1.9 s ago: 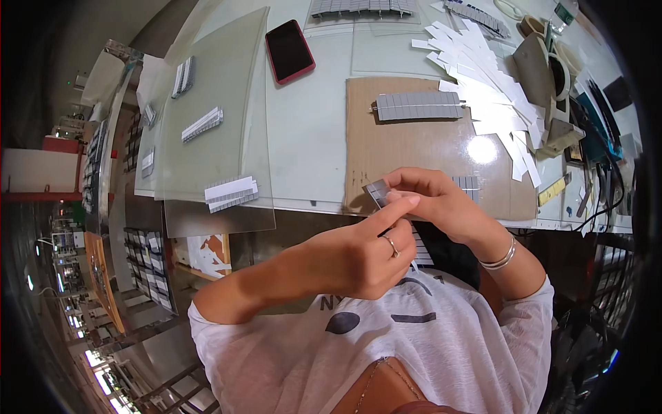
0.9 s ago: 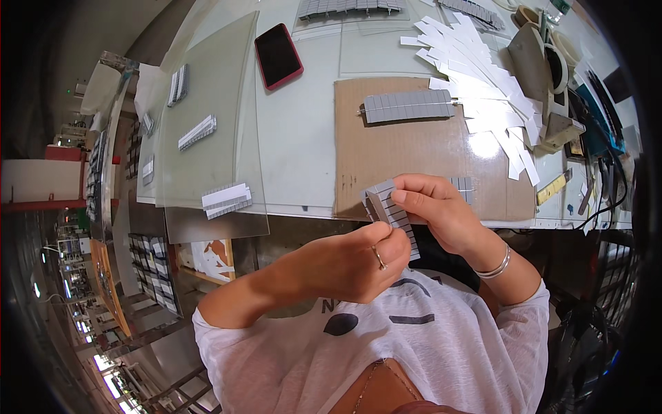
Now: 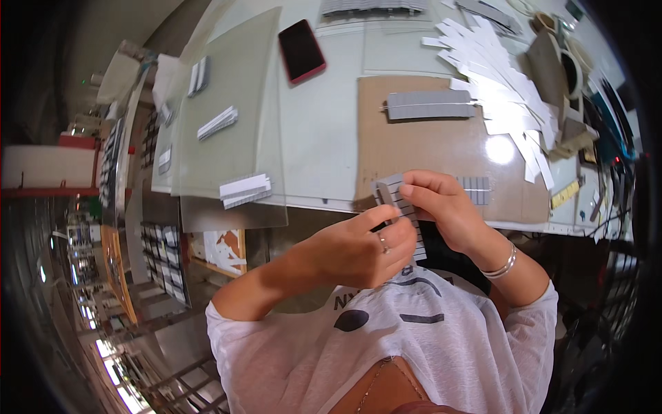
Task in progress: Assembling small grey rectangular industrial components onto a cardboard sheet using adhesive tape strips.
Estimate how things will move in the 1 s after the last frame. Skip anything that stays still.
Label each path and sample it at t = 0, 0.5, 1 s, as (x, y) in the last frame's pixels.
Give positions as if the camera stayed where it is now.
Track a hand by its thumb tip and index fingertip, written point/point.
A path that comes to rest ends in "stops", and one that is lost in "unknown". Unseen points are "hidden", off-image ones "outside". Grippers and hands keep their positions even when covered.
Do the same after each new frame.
grey cell strip with white backing: (403, 215) (380, 201) (321, 197)
left hand: (390, 246)/(400, 241) (394, 227)/(399, 226) (307, 203)/(288, 172)
right hand: (402, 187)/(393, 195) (384, 173)/(375, 185) (300, 174)/(300, 183)

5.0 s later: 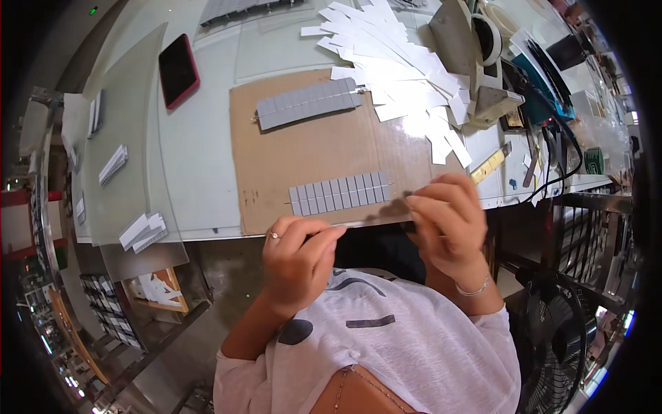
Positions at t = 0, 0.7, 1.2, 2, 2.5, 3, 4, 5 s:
grey segmented cell strip: (340, 194) (342, 189) (341, 194) (309, 199) (312, 199) (334, 205) (339, 188) (341, 189)
left hand: (335, 247)/(342, 235) (367, 226)/(376, 208) (359, 232)/(368, 216) (292, 228)/(280, 200) (303, 253)/(320, 227) (275, 257)/(305, 226) (318, 126)/(330, 87) (315, 124)/(324, 78)
right hand: (416, 211)/(416, 198) (395, 221)/(392, 199) (432, 182)/(438, 147) (358, 242)/(338, 212) (332, 184)/(294, 154) (372, 206)/(365, 165) (400, 199)/(391, 160) (401, 188)/(400, 157)

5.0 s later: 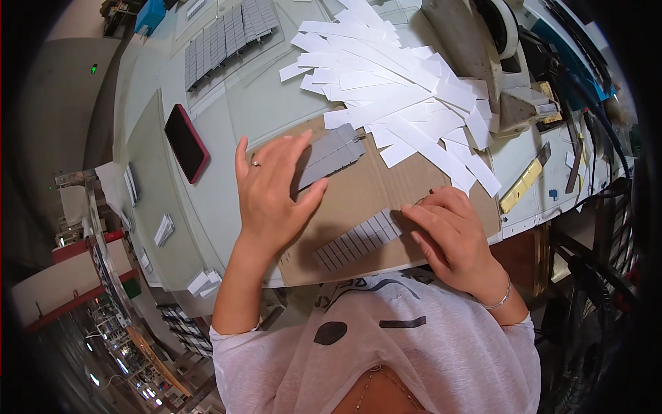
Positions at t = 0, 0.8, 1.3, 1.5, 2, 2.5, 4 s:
grey segmented cell strip with blue underside: (327, 156) (332, 152) (318, 156) (304, 163) (241, 204) (235, 235) (354, 203)
left hand: (320, 181)/(310, 136) (343, 166)/(334, 122) (296, 178)/(247, 116) (272, 177)/(219, 123) (210, 223)/(155, 166) (240, 253)/(169, 218) (340, 168)/(322, 120)
right hand: (417, 233)/(408, 208) (420, 233)/(409, 209) (420, 231)/(410, 207) (421, 230)/(410, 207) (428, 226)/(413, 206) (433, 219)/(418, 201) (422, 229)/(412, 209)

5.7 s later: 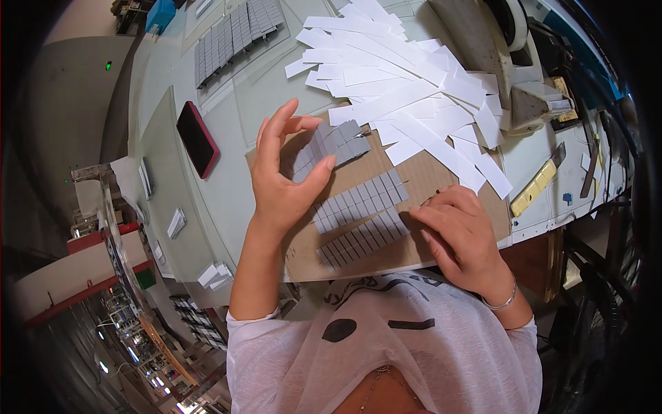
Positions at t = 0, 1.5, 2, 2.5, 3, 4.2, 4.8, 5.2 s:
white paper strip: (455, 164) (455, 164) (455, 164) (451, 188) (450, 190) (478, 111) (472, 117) (475, 105)
left hand: (330, 162)/(296, 102) (339, 173)/(317, 118) (310, 190)/(287, 149) (315, 224)/(303, 199) (308, 247)/(302, 235) (339, 174)/(334, 121) (306, 115)/(299, 88) (276, 167)/(276, 157)
right hand: (429, 233)/(417, 211) (431, 230)/(419, 212) (450, 213)/(446, 187) (458, 250)/(462, 222) (480, 238)/(471, 224) (492, 138)/(490, 112) (482, 143)/(481, 120) (507, 137)/(499, 113)

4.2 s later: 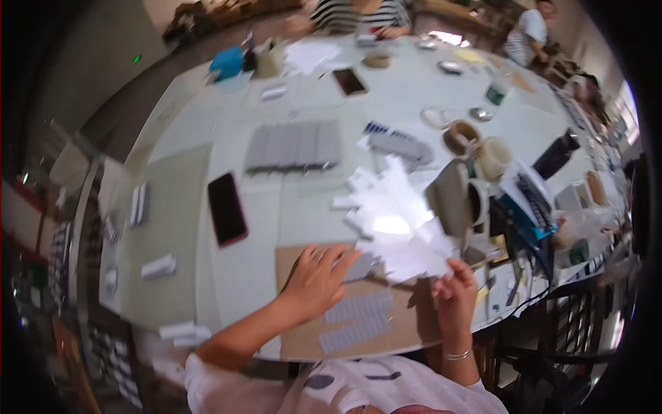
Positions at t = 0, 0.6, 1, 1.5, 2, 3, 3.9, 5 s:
white paper strip: (440, 261) (434, 264) (440, 257) (444, 251) (446, 251) (420, 257) hidden hidden
left hand: (339, 289)/(352, 252) (328, 241)/(330, 220) (298, 270)/(301, 262) (288, 291)/(288, 286) (292, 287)/(291, 285) (284, 289)/(283, 286) unknown
right hand: (445, 276)/(447, 261) (438, 279)/(440, 266) (455, 275)/(452, 262) (459, 275)/(456, 263) (460, 275)/(457, 262) (444, 271)/(442, 262) (380, 273)/(375, 268) (369, 276)/(372, 267)

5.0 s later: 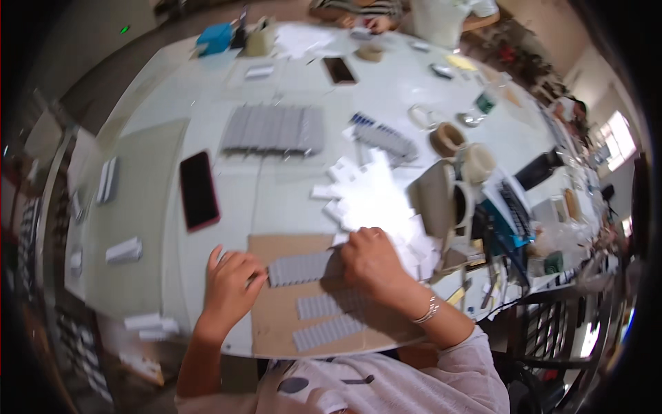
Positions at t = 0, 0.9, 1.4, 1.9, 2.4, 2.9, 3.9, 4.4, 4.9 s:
left hand: (260, 278)/(257, 278) (258, 281)/(257, 279) (275, 280)/(275, 276) (335, 283)/(333, 254) (333, 277)/(332, 249) (334, 275)/(333, 248) (327, 277)/(326, 249) (331, 276)/(329, 249) (311, 287)/(317, 244)
right hand: (348, 268)/(351, 258) (377, 269)/(374, 263) (367, 266)/(367, 264) (384, 281)/(385, 275) (382, 290)/(385, 285) stops

